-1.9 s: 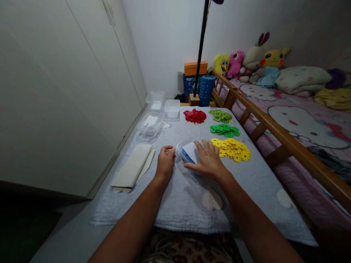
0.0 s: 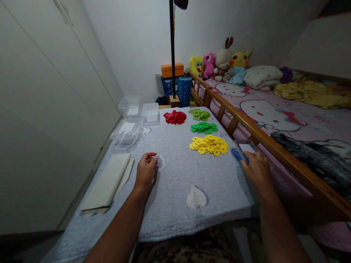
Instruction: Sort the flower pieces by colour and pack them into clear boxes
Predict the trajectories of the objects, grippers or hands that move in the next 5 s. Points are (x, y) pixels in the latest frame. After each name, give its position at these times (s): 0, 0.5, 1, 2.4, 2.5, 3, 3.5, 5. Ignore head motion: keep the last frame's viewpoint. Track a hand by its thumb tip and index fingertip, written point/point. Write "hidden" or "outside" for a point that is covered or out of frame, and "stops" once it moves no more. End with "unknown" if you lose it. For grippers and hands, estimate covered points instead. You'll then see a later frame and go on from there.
clear lidded box of blue pieces: (245, 153) (245, 152) (245, 154) (253, 163) stops
clear lid with white label: (127, 128) (127, 128) (127, 128) (127, 128) (127, 128) (127, 128) (126, 127) (161, 135)
pile of yellow flower pieces: (209, 145) (209, 145) (209, 145) (209, 145) (209, 145) (204, 144) (204, 144) (198, 147)
left hand: (159, 157)/(156, 155) (159, 157)/(156, 156) (159, 157)/(157, 157) (160, 158)/(158, 157) (161, 158)/(159, 157) (137, 137)/(134, 133) (128, 139)/(131, 136) (152, 141)/(154, 138)
right hand: (243, 159)/(242, 154) (245, 158)/(241, 152) (245, 160)/(242, 156) (205, 144)/(206, 138) (202, 139)/(206, 133) (209, 138)/(215, 135) (209, 139)/(213, 137) (201, 144)/(204, 139)

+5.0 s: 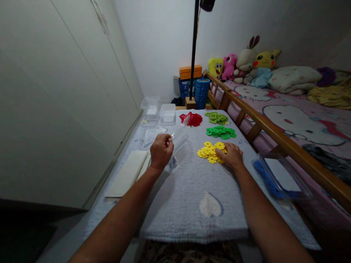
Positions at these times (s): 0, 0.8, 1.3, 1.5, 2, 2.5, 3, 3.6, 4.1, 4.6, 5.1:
clear lid with white label: (179, 136) (171, 144) (171, 144) (171, 144) (171, 144) (171, 144) (162, 143) stops
clear plastic box: (153, 137) (153, 137) (151, 137) (151, 136) (190, 133) (190, 141) (180, 145) (179, 144) (177, 148) (178, 149) (178, 151)
pile of yellow flower pieces: (214, 152) (212, 152) (212, 152) (212, 152) (212, 152) (212, 152) (212, 152) (207, 155) (206, 157) (205, 159) (206, 160)
left hand: (169, 141)/(171, 138) (162, 153)/(156, 151) (153, 141)/(153, 137) (154, 138)/(155, 137) (185, 150)/(187, 150) (187, 154)/(188, 155) (179, 155)/(180, 156) (183, 157)/(184, 159) (185, 166)/(184, 160) (169, 153)/(166, 150) (169, 155)/(165, 151)
right hand: (217, 149)/(221, 144) (216, 149)/(219, 145) (216, 149)/(219, 145) (217, 149)/(220, 145) (217, 149)/(220, 145) (217, 149)/(220, 145) (217, 149)/(220, 145) (212, 153)/(213, 147) (209, 154)/(208, 148) (208, 152)/(205, 147) (202, 148)/(198, 147)

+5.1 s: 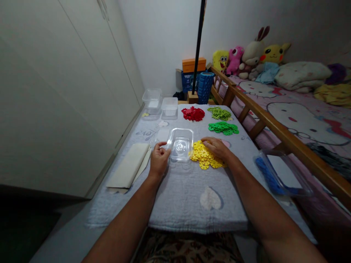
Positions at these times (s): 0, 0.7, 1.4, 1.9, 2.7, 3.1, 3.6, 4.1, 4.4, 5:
yellow flower piece: hidden hidden (212, 143) (184, 151) (185, 160) stops
yellow flower piece: hidden hidden hidden hidden hidden (204, 143) (179, 157) (176, 160) stops
right hand: (204, 143)/(200, 142) (218, 147)/(216, 143) (212, 142)/(214, 143) (187, 148)/(185, 149) (205, 148)/(204, 145) (205, 146)/(203, 147) (180, 153)/(177, 156) (185, 147)/(181, 150) (205, 167)/(203, 157) (205, 153)/(203, 146)

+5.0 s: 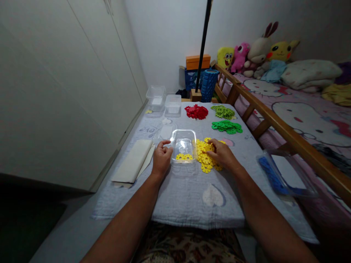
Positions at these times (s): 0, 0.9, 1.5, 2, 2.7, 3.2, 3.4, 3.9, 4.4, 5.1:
yellow flower piece: (207, 148) (186, 152) (188, 153) (188, 153) (188, 153) (188, 153) (188, 153) (188, 153) hidden hidden
yellow flower piece: hidden hidden hidden (213, 155) (185, 150) (180, 152) (180, 152) (180, 152) hidden hidden
yellow flower piece: hidden hidden hidden hidden hidden hidden hidden (205, 146) (187, 146) (186, 148)
right hand: (208, 152)/(206, 145) (186, 148)/(184, 150) (212, 155)/(211, 152) (215, 160)/(212, 154) (187, 146)/(184, 147) (183, 144)/(180, 144) (199, 138)/(196, 138) (208, 149)/(206, 146) (190, 142)/(188, 143) (202, 136)/(200, 135)

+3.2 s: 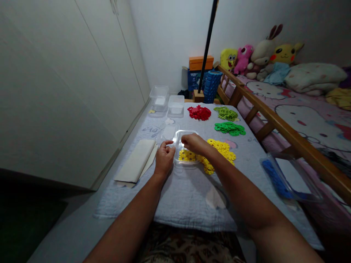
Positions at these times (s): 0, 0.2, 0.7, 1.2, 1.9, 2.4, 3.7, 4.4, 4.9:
yellow flower piece: hidden hidden (208, 147) (190, 147) (189, 149) (189, 149) hidden hidden hidden
yellow flower piece: hidden hidden hidden hidden hidden (202, 142) (183, 147) (183, 147) hidden
yellow flower piece: hidden hidden hidden hidden hidden hidden (202, 144) (196, 138) (190, 143)
right hand: (187, 144)/(183, 145) (202, 139)/(199, 139) (211, 150)/(209, 147) (194, 143)/(191, 144) (205, 137)/(203, 136) (203, 142)/(203, 141) (204, 141)/(203, 140) (198, 135)/(196, 136) (190, 140)/(189, 142)

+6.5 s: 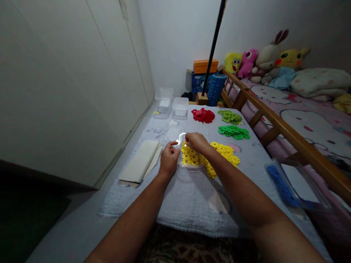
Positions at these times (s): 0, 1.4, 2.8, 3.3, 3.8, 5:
yellow flower piece: hidden hidden (212, 168) (203, 151) (185, 154) hidden
right hand: (188, 142)/(187, 142) (212, 152)/(211, 153) (214, 171)/(212, 167) (207, 151)/(206, 151) (188, 155)/(186, 158) (211, 144)/(210, 145)

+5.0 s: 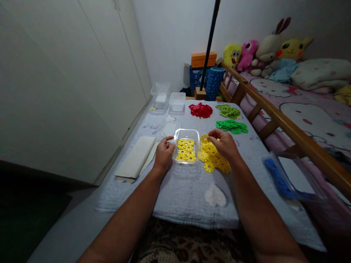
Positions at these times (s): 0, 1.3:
right hand: (208, 138)/(206, 139) (203, 158)/(202, 153)

